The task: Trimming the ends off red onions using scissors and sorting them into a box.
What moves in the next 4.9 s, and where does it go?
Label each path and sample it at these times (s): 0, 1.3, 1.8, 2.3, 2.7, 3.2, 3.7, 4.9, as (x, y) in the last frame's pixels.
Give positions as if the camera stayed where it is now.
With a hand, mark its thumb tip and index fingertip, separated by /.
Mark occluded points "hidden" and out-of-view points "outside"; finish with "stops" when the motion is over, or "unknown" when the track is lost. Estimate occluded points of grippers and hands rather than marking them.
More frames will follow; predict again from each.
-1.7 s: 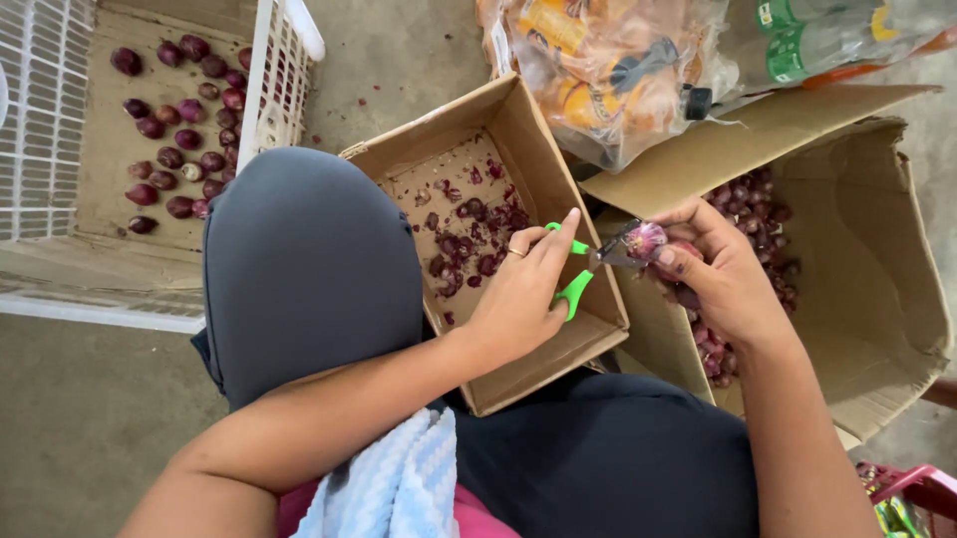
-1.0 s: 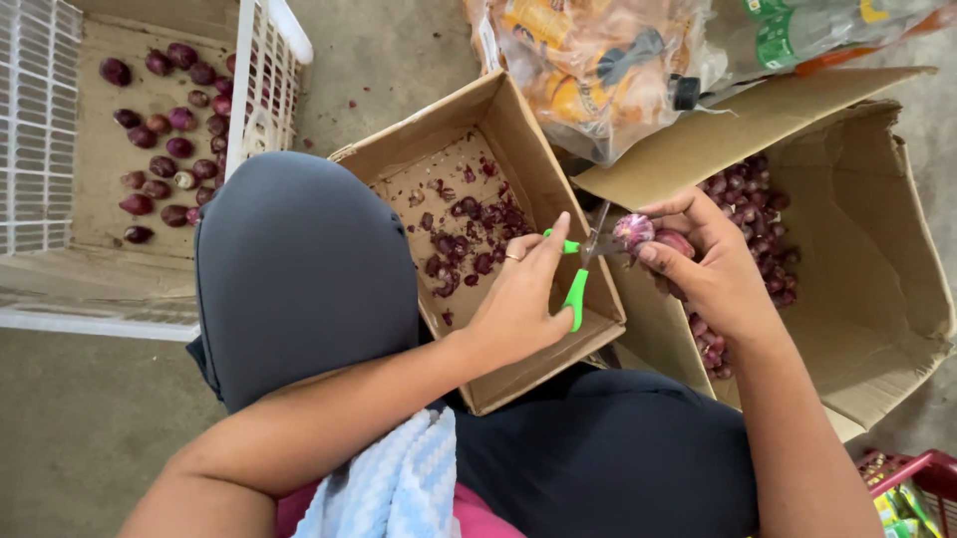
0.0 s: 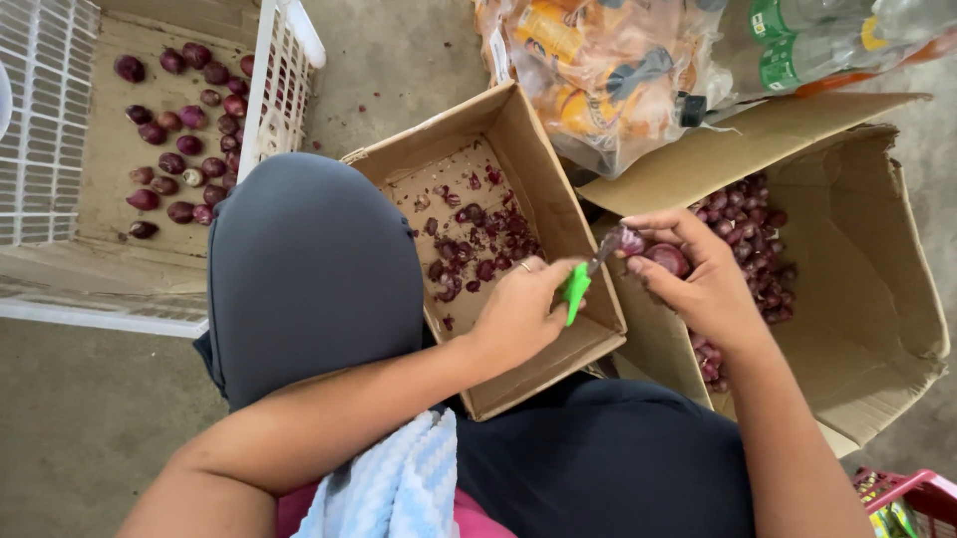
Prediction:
green-handled scissors: (586, 273) (584, 280) (586, 278) (578, 272) (583, 266) (586, 280) (531, 252) (543, 279)
small pink-purple onion: (628, 242) (632, 241) (622, 239) (617, 239) (628, 241) (639, 240) (632, 198) hidden
round red onion: (667, 260) (671, 251) (667, 254) (659, 256) (674, 255) (689, 254) (683, 216) (616, 202)
left hand: (573, 307)/(583, 264) (575, 314)/(580, 274) (579, 311)/(579, 265) (572, 308)/(576, 240) (559, 299)/(566, 208) (565, 310)/(583, 270) (557, 273)/(569, 276) (573, 324)/(548, 269)
right hand: (635, 267)/(632, 227) (639, 261)/(640, 224) (633, 253)/(632, 226) (626, 256)/(626, 227) (636, 263)/(639, 221) (642, 260)/(651, 223) (632, 219)/(647, 181) (647, 190)/(607, 198)

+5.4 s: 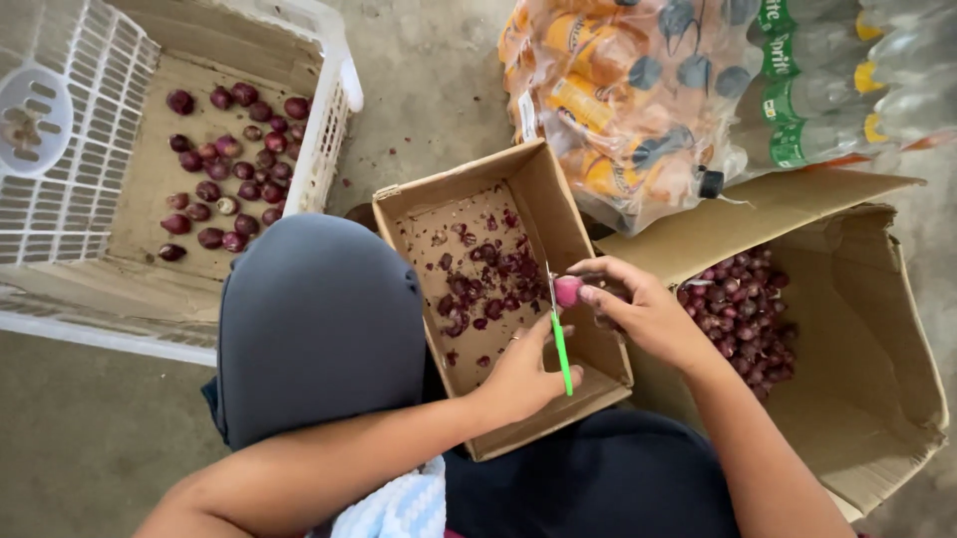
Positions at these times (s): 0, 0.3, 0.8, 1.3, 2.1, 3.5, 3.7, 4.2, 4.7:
green-handled scissors: (556, 321) (554, 328) (560, 329) (558, 336) (563, 336) (567, 338) (562, 328) (561, 342) (556, 361)
round red onion: (568, 290) (566, 287) (574, 281) (572, 294) (598, 243) hidden hidden hidden hidden
small dark red onion: (613, 293) (597, 298) (603, 298) (602, 289) (601, 275) (584, 286) (571, 289) (562, 303) (560, 324)
left hand: (577, 377)/(562, 309) (573, 377)/(564, 313) (574, 375)/(576, 338) (579, 378)/(580, 373) (583, 382)/(573, 338) (589, 383)/(553, 303) (580, 371)/(560, 305) (585, 378)/(585, 369) (581, 387)/(586, 405)
right hand: (584, 295)/(571, 276) (565, 313)/(566, 268) (577, 307)/(577, 257) (574, 311)/(569, 278) (619, 242)/(593, 238) (591, 303)/(585, 271) (580, 305)/(573, 274) (564, 315)/(556, 302) (556, 337)/(551, 319)

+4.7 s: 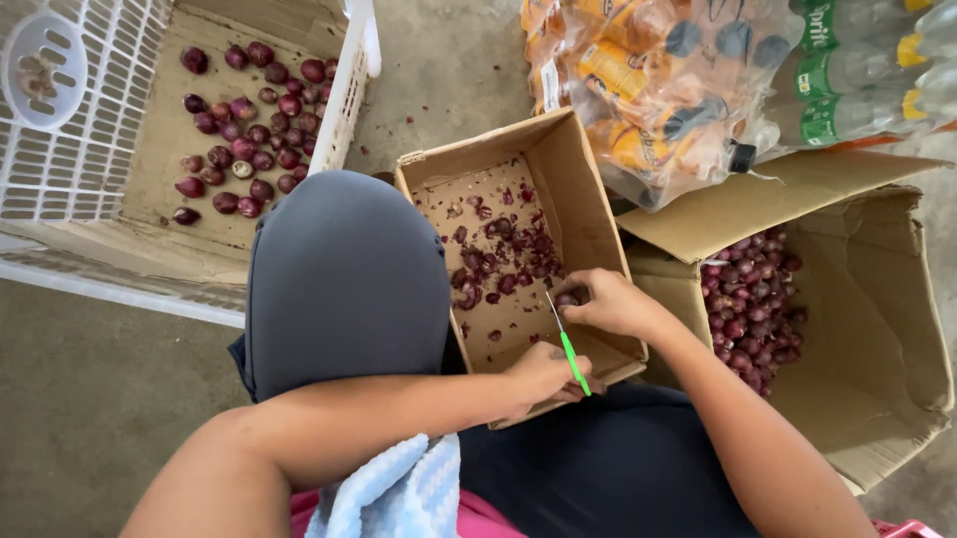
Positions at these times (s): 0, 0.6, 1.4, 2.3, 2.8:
green-handled scissors: (564, 338) (561, 339) (564, 315) (548, 317) (539, 311)
small dark red onion: (568, 300) (570, 300) (573, 268) hidden hidden
left hand: (588, 364)/(593, 381) (586, 368)/(589, 377) (593, 356)/(572, 316) (575, 334)/(560, 322) (569, 341)/(546, 314)
right hand: (564, 313)/(559, 296) (572, 320)/(562, 293) (584, 273)/(568, 258) (406, 160)/(401, 112) (815, 206)/(811, 180)

